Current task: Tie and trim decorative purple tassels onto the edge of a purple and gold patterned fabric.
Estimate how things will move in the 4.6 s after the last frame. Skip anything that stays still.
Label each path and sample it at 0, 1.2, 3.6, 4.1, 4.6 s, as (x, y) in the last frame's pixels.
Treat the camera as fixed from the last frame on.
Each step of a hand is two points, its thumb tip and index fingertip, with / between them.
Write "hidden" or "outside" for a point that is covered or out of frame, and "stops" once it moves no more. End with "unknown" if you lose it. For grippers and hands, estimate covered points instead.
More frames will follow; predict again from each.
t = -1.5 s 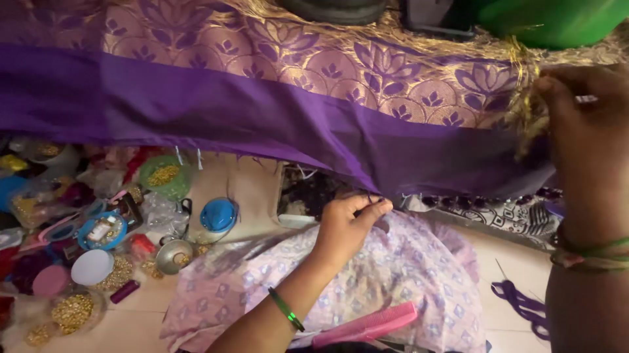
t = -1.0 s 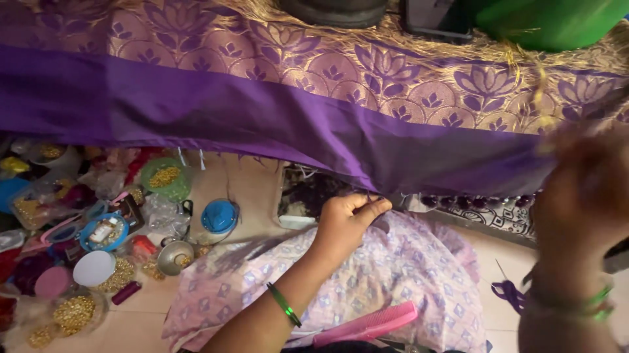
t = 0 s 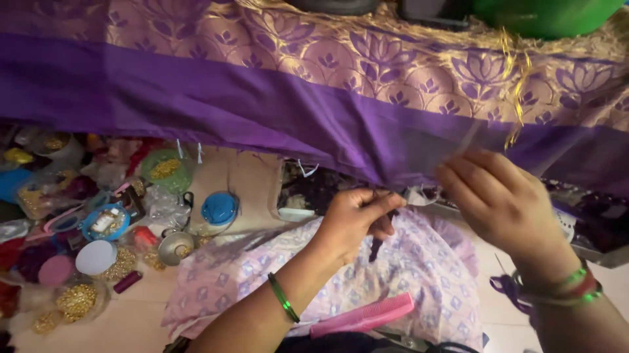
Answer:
purple tassel thread bunch: (377, 235) (379, 230) (369, 189) stops
single gold thread strand: (467, 142) (429, 155) hidden hidden hidden
left hand: (394, 201)/(400, 204) (382, 190)/(391, 195) unknown
right hand: (452, 186)/(440, 166) outside/(625, 325) (543, 297)/(536, 292) (429, 270)/(421, 271) (451, 272)/(442, 271)

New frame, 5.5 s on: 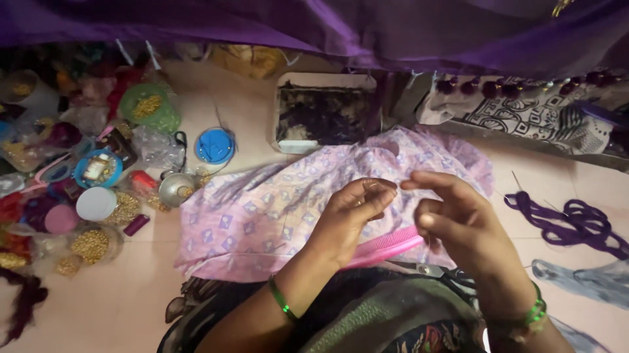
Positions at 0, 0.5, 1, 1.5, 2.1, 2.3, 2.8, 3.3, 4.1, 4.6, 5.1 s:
purple tassel thread bunch: (374, 106) (374, 106) (374, 106) (388, 134) (382, 163) (376, 164) (382, 151) (384, 131) (369, 136) (381, 145) (388, 142)
single gold thread strand: (385, 188) (382, 187) (391, 195) (400, 173) (414, 139) (405, 130) (402, 115) hidden hidden hidden hidden
left hand: (387, 199)/(392, 195) (390, 196)/(393, 187) (386, 201)/(386, 197) (387, 104)/(386, 91) (397, 127)/(403, 128) (396, 130)/(401, 126) (393, 127)/(398, 131) (387, 120)/(382, 109) (381, 132)/(378, 126) (381, 132)/(384, 127) (388, 135)/(391, 131)
right hand: (421, 223)/(413, 182) (409, 204)/(405, 165) (404, 209)/(399, 201) (441, 208)/(440, 202) (438, 150)/(434, 143) (423, 140)/(423, 134) (435, 117)/(414, 105) (401, 100)/(391, 93) (397, 116)/(381, 107) (399, 137)/(394, 114) (415, 143)/(417, 116)

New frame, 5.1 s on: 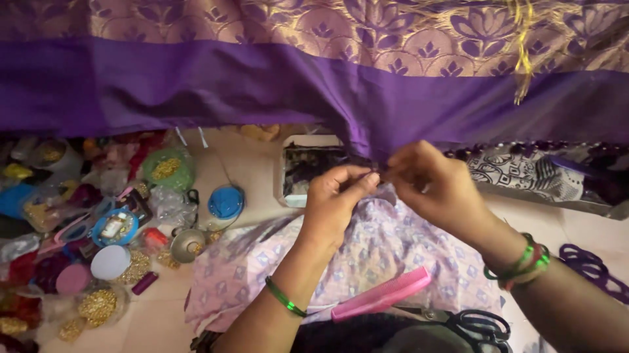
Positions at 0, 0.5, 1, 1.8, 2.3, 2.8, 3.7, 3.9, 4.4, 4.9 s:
purple tassel thread bunch: (371, 184) (366, 186) (355, 185) (373, 182) (386, 182) (380, 191) (374, 194) (381, 192) (379, 195) (385, 182)
single gold thread strand: hidden hidden hidden (382, 178) (377, 174) (373, 173) hidden hidden (375, 169) (372, 167)
left hand: (373, 177)/(375, 173) (369, 176)/(371, 173) (359, 175)/(356, 172) (371, 175)/(371, 168) (372, 177)/(373, 169) (370, 181)/(367, 179) (369, 170)/(357, 173) (369, 171)/(357, 172) (361, 166)/(364, 170) (379, 182)/(373, 182)
right hand: (397, 183)/(396, 161) (391, 182)/(400, 160) (366, 167)/(358, 157) (412, 193)/(396, 182) (379, 161)/(376, 151) (385, 171)/(378, 170) (382, 172)/(379, 171) (384, 170)/(380, 170) stops

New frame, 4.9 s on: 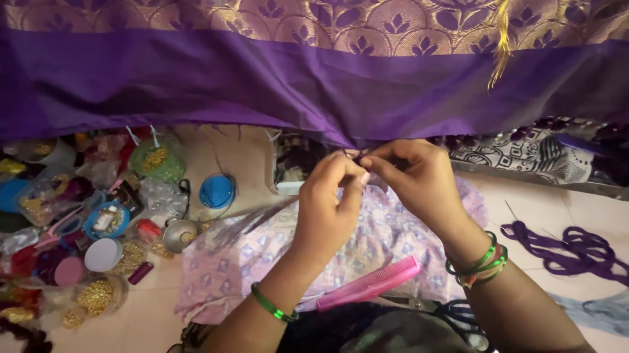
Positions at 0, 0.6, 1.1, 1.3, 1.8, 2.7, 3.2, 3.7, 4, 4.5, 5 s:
purple tassel thread bunch: (368, 175) hidden hidden hidden (359, 178) (355, 181) (355, 181) (351, 191) (346, 180) (351, 184) (356, 187)
single gold thread strand: (358, 159) hidden hidden hidden (363, 167) (356, 163) (359, 161) (370, 163) (370, 164) stops
left hand: (363, 174)/(357, 175) (356, 173)/(355, 167) (350, 175)/(347, 169) (356, 175)/(353, 174) (364, 188)/(363, 183) (347, 156)/(338, 159) (341, 166)/(341, 160) (362, 170)/(360, 164) (354, 171)/(352, 170) (347, 173)/(339, 169) (364, 172)/(359, 166)
right hand: (370, 163)/(370, 158) (377, 170)/(365, 157) (364, 173)/(354, 162) (369, 172)/(367, 162) (374, 164)/(380, 162) (388, 169)/(367, 164) (390, 167)/(376, 157) (379, 174)/(376, 169) (367, 157)/(362, 135) (361, 170)/(351, 159) (388, 159)/(392, 156)

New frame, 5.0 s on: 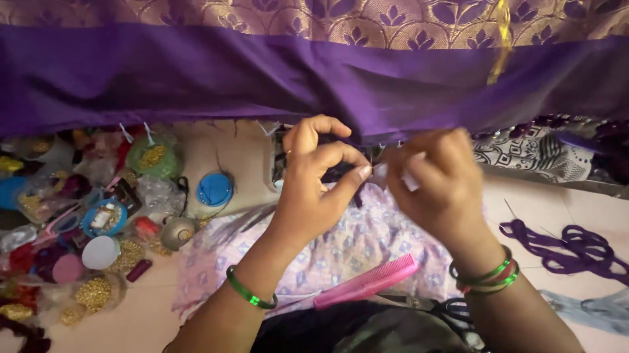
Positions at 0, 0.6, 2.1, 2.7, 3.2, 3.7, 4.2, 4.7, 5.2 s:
black-handled scissors: (437, 307) (437, 307) (436, 319) (461, 290) (429, 242) (477, 218) (425, 174) (413, 173) (451, 280)
purple tassel thread bunch: (354, 186) (354, 186) (350, 183) (339, 203) (346, 202) (353, 167) (361, 179) (353, 183) (337, 186)
single gold thread strand: (374, 167) (379, 165) (348, 149) (341, 161) (349, 167) hidden hidden hidden hidden
left hand: (366, 170)/(360, 164) (369, 173)/(366, 165) (343, 152)/(341, 153) (328, 169)/(327, 171) (341, 171)/(338, 174) (360, 140)/(365, 143) (357, 157)/(362, 155) (355, 160)/(363, 159) (334, 181)/(341, 183)
right hand: (390, 157)/(394, 154) (395, 168)/(401, 148) outside/(461, 327) (480, 323)/(475, 324) (442, 293)/(451, 286) (485, 272)/(506, 250) (449, 228)/(471, 194) (432, 225)/(456, 189) (482, 306)/(477, 289)

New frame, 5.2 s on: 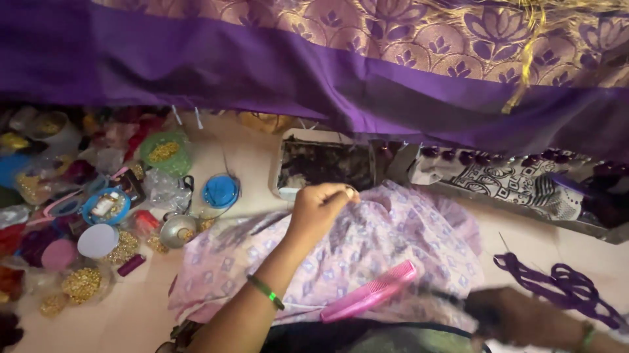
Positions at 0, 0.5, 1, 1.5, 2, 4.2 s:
black-handled scissors: (452, 300) (408, 319) stops
purple tassel thread bunch: (352, 196) (396, 235) (394, 200) (408, 218) (391, 224) hidden
thin sewing needle: hidden hidden hidden (401, 204) (388, 208) (358, 133)
left hand: (350, 192)/(355, 195) (387, 201)/(398, 207) (355, 196)/(352, 193) (390, 206)/(389, 200) (374, 206)/(368, 205) (425, 157)/(421, 144)
right hand: (479, 330)/(474, 313) (409, 264)/(403, 260) (434, 205)/(431, 195) (436, 204)/(419, 193) (436, 218)/(420, 206) outside

